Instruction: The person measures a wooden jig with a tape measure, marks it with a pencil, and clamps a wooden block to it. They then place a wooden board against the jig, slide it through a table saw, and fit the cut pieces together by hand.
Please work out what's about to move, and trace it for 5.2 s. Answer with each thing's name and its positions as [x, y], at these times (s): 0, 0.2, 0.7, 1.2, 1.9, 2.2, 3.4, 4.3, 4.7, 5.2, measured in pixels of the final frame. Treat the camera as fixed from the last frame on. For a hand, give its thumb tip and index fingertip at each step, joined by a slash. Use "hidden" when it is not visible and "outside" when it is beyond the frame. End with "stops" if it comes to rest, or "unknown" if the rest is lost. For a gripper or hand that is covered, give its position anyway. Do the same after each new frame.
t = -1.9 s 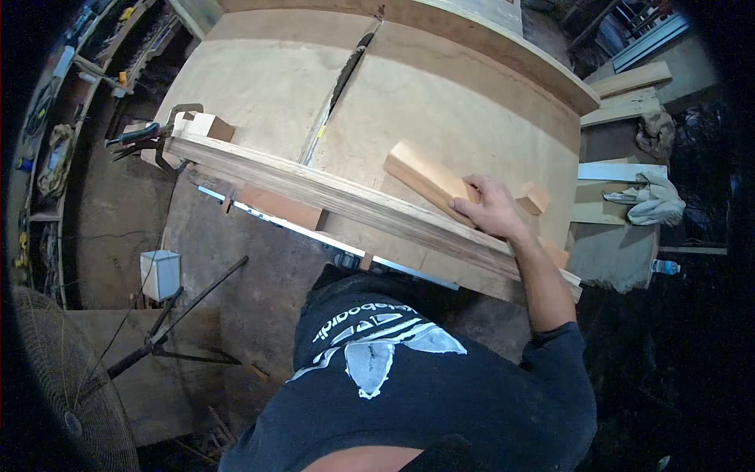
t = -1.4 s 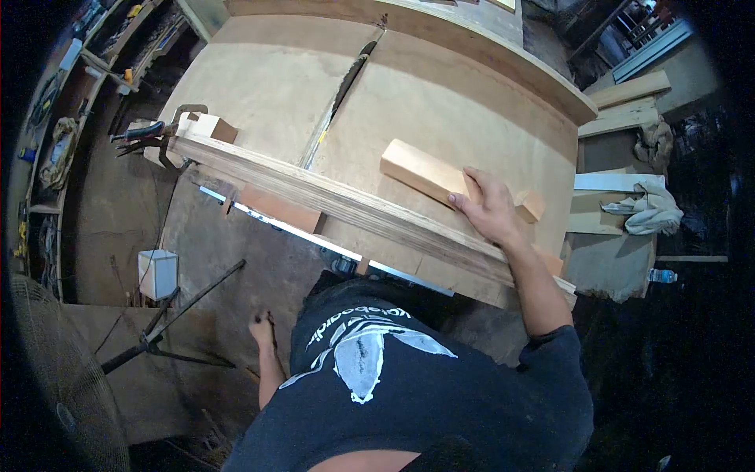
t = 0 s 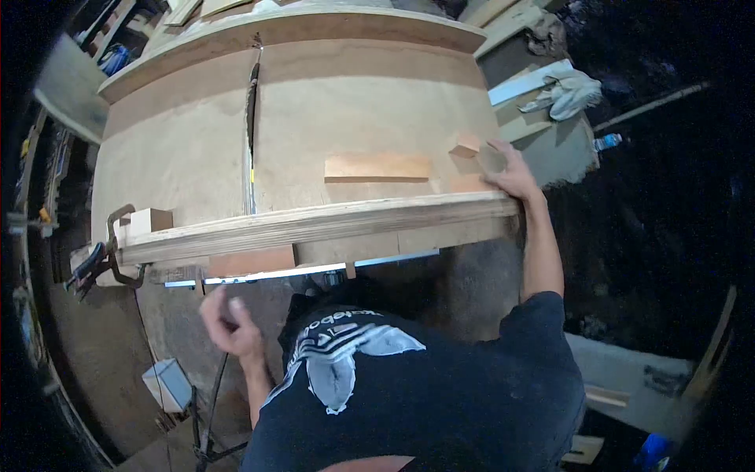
long wooden block: [377, 168] [377, 168] [399, 167] [407, 137] [424, 137] [432, 144] [426, 134] [489, 103] [473, 101] [478, 98]
long wooden block: [474, 183] [474, 183] [477, 180] [480, 181] [479, 181] [480, 178] [442, 124] [493, 99] [482, 106] [482, 126]
left hand: [234, 301]/[222, 292] [290, 274]/[284, 260] [396, 178]/[387, 139] [424, 144]/[390, 122] [439, 148]/[422, 111] [432, 149]/[431, 116] [443, 114]/[415, 97] [488, 151]/[463, 92] [485, 160]/[454, 93] [479, 150]/[459, 86]
right hand: [488, 173]/[493, 141] [485, 186]/[491, 147] [498, 188]/[495, 175] [503, 188]/[502, 179] [491, 190]/[488, 180] [491, 189]/[481, 173] [438, 121]/[434, 102] [495, 95]/[455, 90] [481, 91]/[444, 89] [481, 86]/[446, 87]

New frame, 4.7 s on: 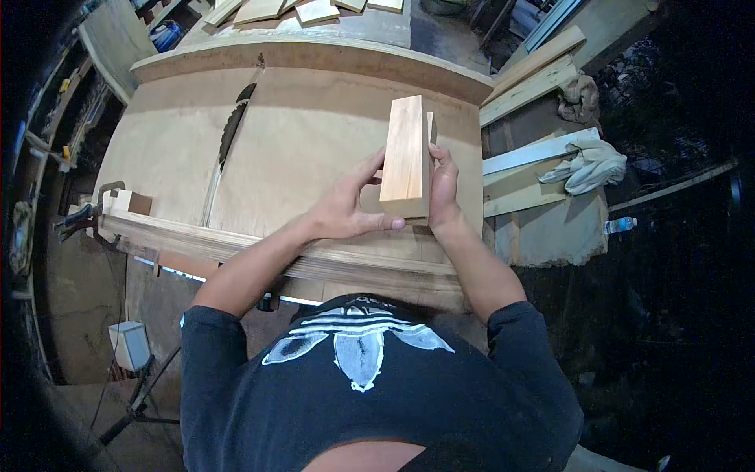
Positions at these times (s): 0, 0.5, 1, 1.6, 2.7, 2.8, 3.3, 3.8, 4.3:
long wooden block: [405, 158] [407, 155] [401, 157] [401, 155] [371, 172] [373, 171] [374, 174] [376, 180] [372, 183]
long wooden block: [429, 165] [423, 188] [417, 186] [421, 181] [401, 178] stops
left hand: [400, 228]/[391, 146] [397, 216]/[388, 139] [392, 208]/[389, 145] [389, 208]/[389, 143] [385, 184]/[367, 156] [385, 185]/[368, 158] [379, 179]/[369, 152] [365, 181]/[376, 162] [361, 183]/[363, 155]
right hand: [432, 146]/[393, 141] [432, 141]/[395, 139] [428, 146]/[389, 142] [433, 144]/[397, 140] [383, 167]/[386, 149] [383, 169]/[387, 150] [386, 168]/[386, 151] [390, 171]/[388, 155] [388, 176]/[386, 158]

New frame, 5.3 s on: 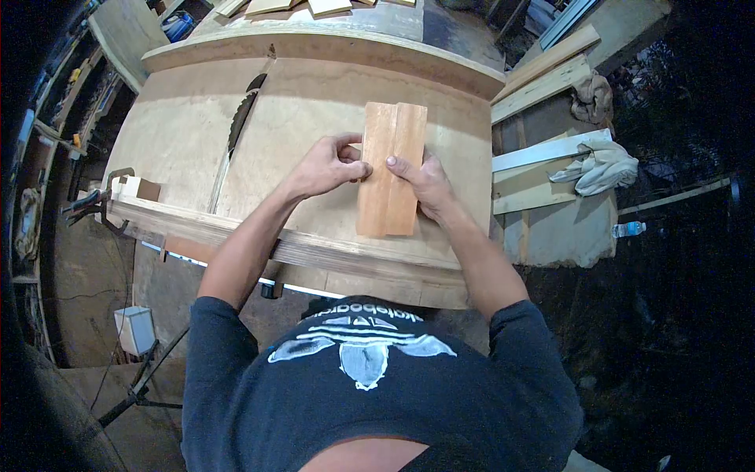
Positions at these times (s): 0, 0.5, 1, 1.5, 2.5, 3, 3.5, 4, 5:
long wooden block: [376, 170] [420, 172] [532, 206] [523, 172] [373, 34] [377, 7] hidden hidden [369, 20]
long wooden block: [406, 170] [474, 176] [561, 208] [547, 164] [384, 24] outside hidden hidden [372, 13]
small wooden offcut cube: hidden hidden [430, 197] [430, 197] [430, 197] [430, 197] [432, 203] [363, 356] [259, 416]
left hand: [367, 169]/[371, 142] [458, 217]/[415, 130] [589, 252]/[567, 216] [578, 207]/[546, 171] [529, 152]/[518, 164] [569, 297]/[565, 318] [533, 407]/[523, 418] outside [252, 406]/[254, 411]
right hand: [389, 160]/[393, 144] [492, 188]/[482, 152] [592, 212]/[585, 194] [574, 182]/[560, 157] [399, 13]/[395, 17] [436, 14]/outside [438, 219]/[408, 186] [376, 374]/[342, 352] [247, 266]/[255, 228]

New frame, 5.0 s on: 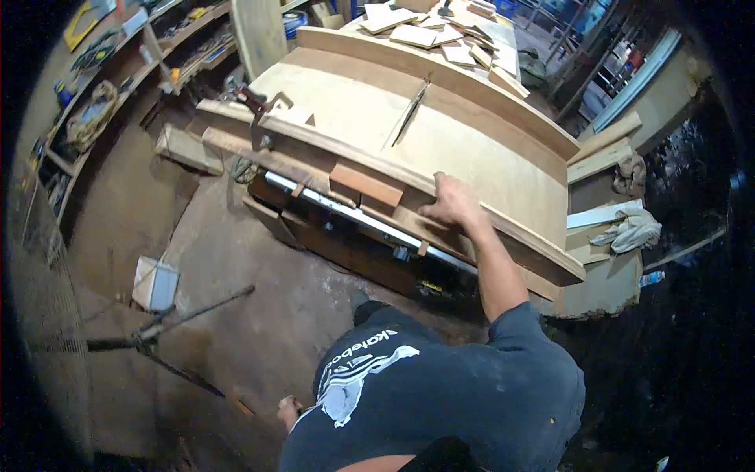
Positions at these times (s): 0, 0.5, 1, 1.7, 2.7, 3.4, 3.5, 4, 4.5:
small wooden offcut cube: [295, 405] [255, 355] [261, 347] [263, 325] [261, 343] [264, 341] [265, 341] [267, 339] [269, 327]
left hand: [292, 392]/[291, 398] [258, 353]/[257, 357] [266, 347]/[257, 352] [269, 324]/[258, 327] [264, 342]/[255, 347] unknown
right hand: [428, 211]/[440, 185] [425, 208]/[441, 187] [423, 206]/[441, 187] [423, 204]/[441, 187] [423, 206]/[440, 187] [423, 205]/[441, 188] [423, 204]/[441, 187] [419, 185]/[448, 158] [465, 175]/[487, 164]

